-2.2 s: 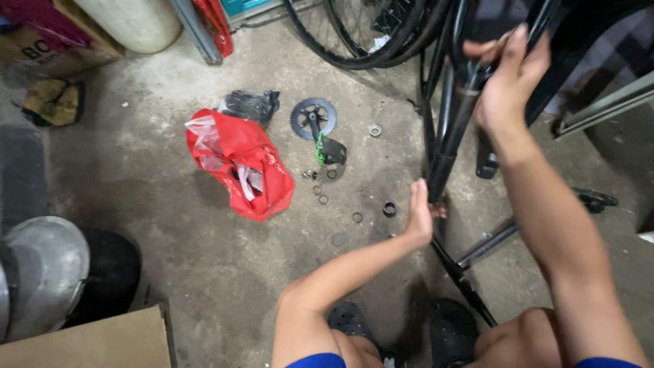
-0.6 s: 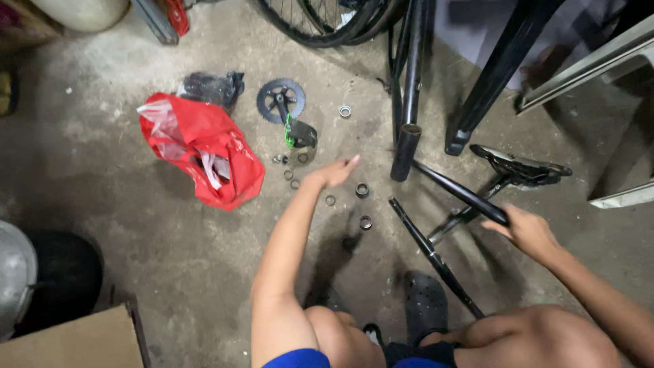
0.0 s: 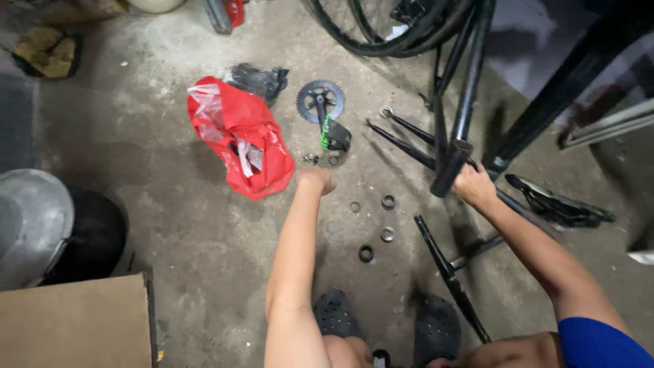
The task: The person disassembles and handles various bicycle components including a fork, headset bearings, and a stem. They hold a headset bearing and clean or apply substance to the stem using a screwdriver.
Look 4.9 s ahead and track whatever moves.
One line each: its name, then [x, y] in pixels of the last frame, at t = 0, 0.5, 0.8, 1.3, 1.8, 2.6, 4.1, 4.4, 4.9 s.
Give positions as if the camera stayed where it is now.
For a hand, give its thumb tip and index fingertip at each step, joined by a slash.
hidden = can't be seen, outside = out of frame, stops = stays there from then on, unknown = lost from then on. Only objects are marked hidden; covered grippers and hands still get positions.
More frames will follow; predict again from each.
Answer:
black bicycle fork: [434, 162] [469, 187] [476, 171] [433, 148] [440, 156] [456, 183] [401, 164] [419, 174] [419, 174]
silver headset bearing ring: [386, 110] [386, 110] [386, 110] [386, 110] [386, 110] [354, 175] hidden hidden [369, 138]
black headset cup: [388, 202] [388, 202] [388, 202] [388, 202] [388, 202] [388, 202] [388, 202] [388, 200] [384, 189]
left hand: [332, 186]/[324, 181] [326, 193]/[319, 187] [333, 196]/[323, 190] [328, 194]/[327, 191] [320, 195]/[316, 191] [320, 201]/[317, 195] [366, 171]/[367, 171] [371, 173]/[371, 167] [376, 147]/[369, 133]
right hand: [450, 177]/[449, 163] [475, 197]/[481, 185] [481, 188]/[494, 178] [462, 169]/[466, 161] [466, 170]/[479, 163] [475, 185]/[483, 180] [409, 188]/[413, 177] [386, 212]/[384, 188] [383, 202]/[381, 181]

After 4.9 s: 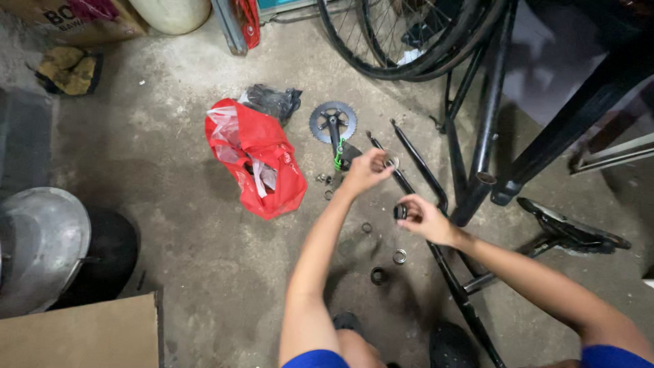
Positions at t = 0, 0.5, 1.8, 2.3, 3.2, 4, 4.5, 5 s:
silver headset bearing ring: [391, 163] [490, 186] [561, 213] [556, 209] [552, 200] [566, 207] [558, 207] [586, 220]
black headset cup: [401, 212] [538, 211] [590, 221] [581, 217] [584, 211] [584, 205] [563, 217] [586, 217]
left hand: [393, 170]/[386, 156] [487, 197]/[491, 171] [550, 215]/[558, 200] [549, 211]/[554, 199] [539, 196]/[547, 190] [554, 211]/[566, 191] [543, 206]/[560, 191] [562, 227]/[576, 201]
right hand: [400, 225]/[398, 204] [557, 233]/[539, 193] [626, 243]/[586, 218] [622, 234]/[575, 211] [619, 218]/[569, 213] [621, 213]/[579, 210] [564, 235]/[577, 205] [623, 228]/[595, 203]

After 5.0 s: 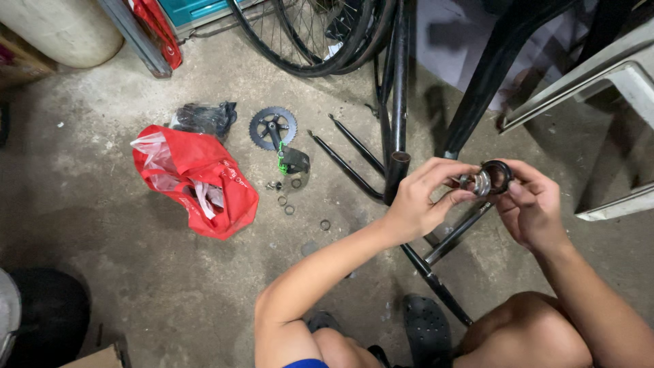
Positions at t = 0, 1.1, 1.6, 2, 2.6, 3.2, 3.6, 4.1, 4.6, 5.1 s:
silver headset bearing ring: [479, 183] [487, 193] [492, 201] [491, 203] [485, 198] [480, 200] [473, 178] [436, 189] hidden hidden
black headset cup: [496, 177] [497, 190] [500, 199] [499, 197] [474, 198] [469, 198] [489, 189] [493, 189] [483, 185] [472, 189]
left hand: [466, 193]/[471, 167] [481, 207]/[488, 178] [492, 224]/[493, 187] [494, 220]/[488, 180] [492, 220]/[473, 179] [488, 218]/[474, 182] [472, 195]/[468, 160] [434, 168]/[447, 184] [481, 217]/[480, 193] [472, 210]/[469, 196]
right hand: [517, 182]/[495, 163] [515, 205]/[493, 172] [512, 210]/[487, 184] [514, 206]/[485, 197] [508, 200]/[471, 193] [506, 198]/[474, 193] [514, 190]/[471, 181] [519, 177]/[473, 173] [515, 180]/[475, 169] [501, 183]/[466, 169]

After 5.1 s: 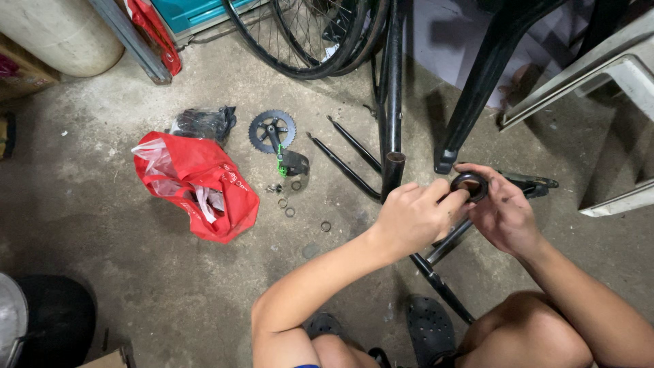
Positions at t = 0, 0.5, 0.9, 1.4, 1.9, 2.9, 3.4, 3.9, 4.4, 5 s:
silver headset bearing ring: hidden hidden hidden hidden [434, 199] [453, 170] hidden hidden hidden hidden
black headset cup: [469, 187] [467, 187] [469, 187] [468, 185] [473, 187] [481, 166] [467, 74] [443, 70] [478, 71] [464, 74]
left hand: [467, 208]/[464, 194] [453, 201]/[459, 189] [455, 201]/[461, 188] [469, 206]/[464, 189] [470, 195]/[460, 181] [480, 185]/[478, 176] [462, 70]/[468, 76] [445, 80]/[441, 77] [487, 98]/[480, 72] [475, 89]/[467, 79]
right hand: [497, 180]/[462, 168] [492, 183]/[460, 170] [498, 188]/[463, 169] [499, 181]/[460, 164] [486, 192]/[465, 184] [500, 167]/[469, 155] [478, 53]/[449, 63] [451, 70]/[434, 58] [507, 52]/[460, 56] [492, 42]/[448, 68]

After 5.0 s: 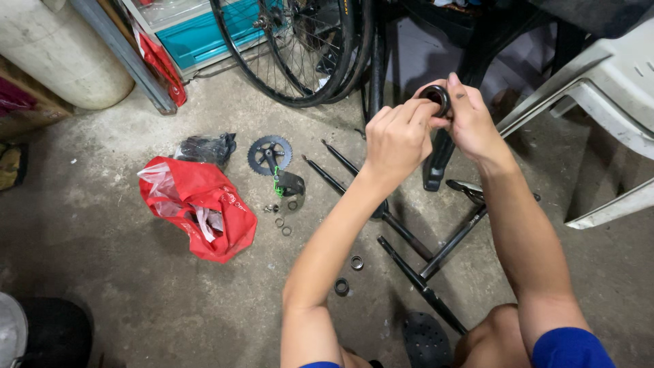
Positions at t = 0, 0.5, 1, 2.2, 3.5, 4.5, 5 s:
silver headset bearing ring: hidden hidden hidden [441, 175] [412, 135] [414, 132] [392, 124]
black headset cup: [434, 101] [458, 113] [466, 121] [482, 155] [471, 129] [457, 124] [471, 112]
left hand: [442, 114]/[434, 106] [461, 135]/[456, 115] [457, 136]/[464, 120] [485, 184]/[476, 165] [445, 125]/[459, 121] [447, 128]/[450, 132] [408, 139]/[400, 98]
right hand: [455, 73]/[419, 97] [480, 75]/[442, 105] [482, 81]/[447, 118] [482, 151]/[483, 128] [486, 135]/[491, 100] [456, 144]/[459, 100] [470, 120]/[476, 95]

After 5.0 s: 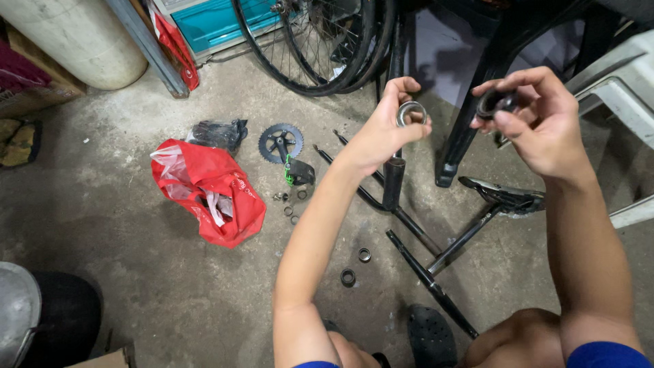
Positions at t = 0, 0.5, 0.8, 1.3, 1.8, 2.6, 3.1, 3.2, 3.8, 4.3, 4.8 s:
silver headset bearing ring: [412, 114] [397, 134] [401, 147] [398, 155] [401, 156] [399, 158] [399, 158] [398, 158] [403, 131] [421, 127] [428, 131]
black headset cup: [497, 103] [486, 119] [478, 121] [462, 130] [453, 144] [445, 149] [445, 148] [444, 147] [440, 138] [453, 132] [459, 139]
left hand: [428, 130]/[421, 88] [413, 141]/[402, 119] [409, 156]/[414, 139] [401, 165]/[413, 147] [404, 169]/[412, 154] [400, 171]/[415, 160] [400, 174]/[413, 157] [402, 174]/[412, 156] [406, 149]/[415, 112] [421, 149]/[423, 107] [430, 153]/[428, 114]
right hand: [495, 112]/[503, 86] [479, 129]/[484, 110] [471, 128]/[476, 110] [456, 138]/[455, 119] [447, 143]/[434, 140] [435, 149]/[428, 146] [433, 146]/[429, 146] [432, 147]/[429, 147] [422, 141]/[420, 139] [433, 130]/[432, 138] [439, 131]/[438, 143]

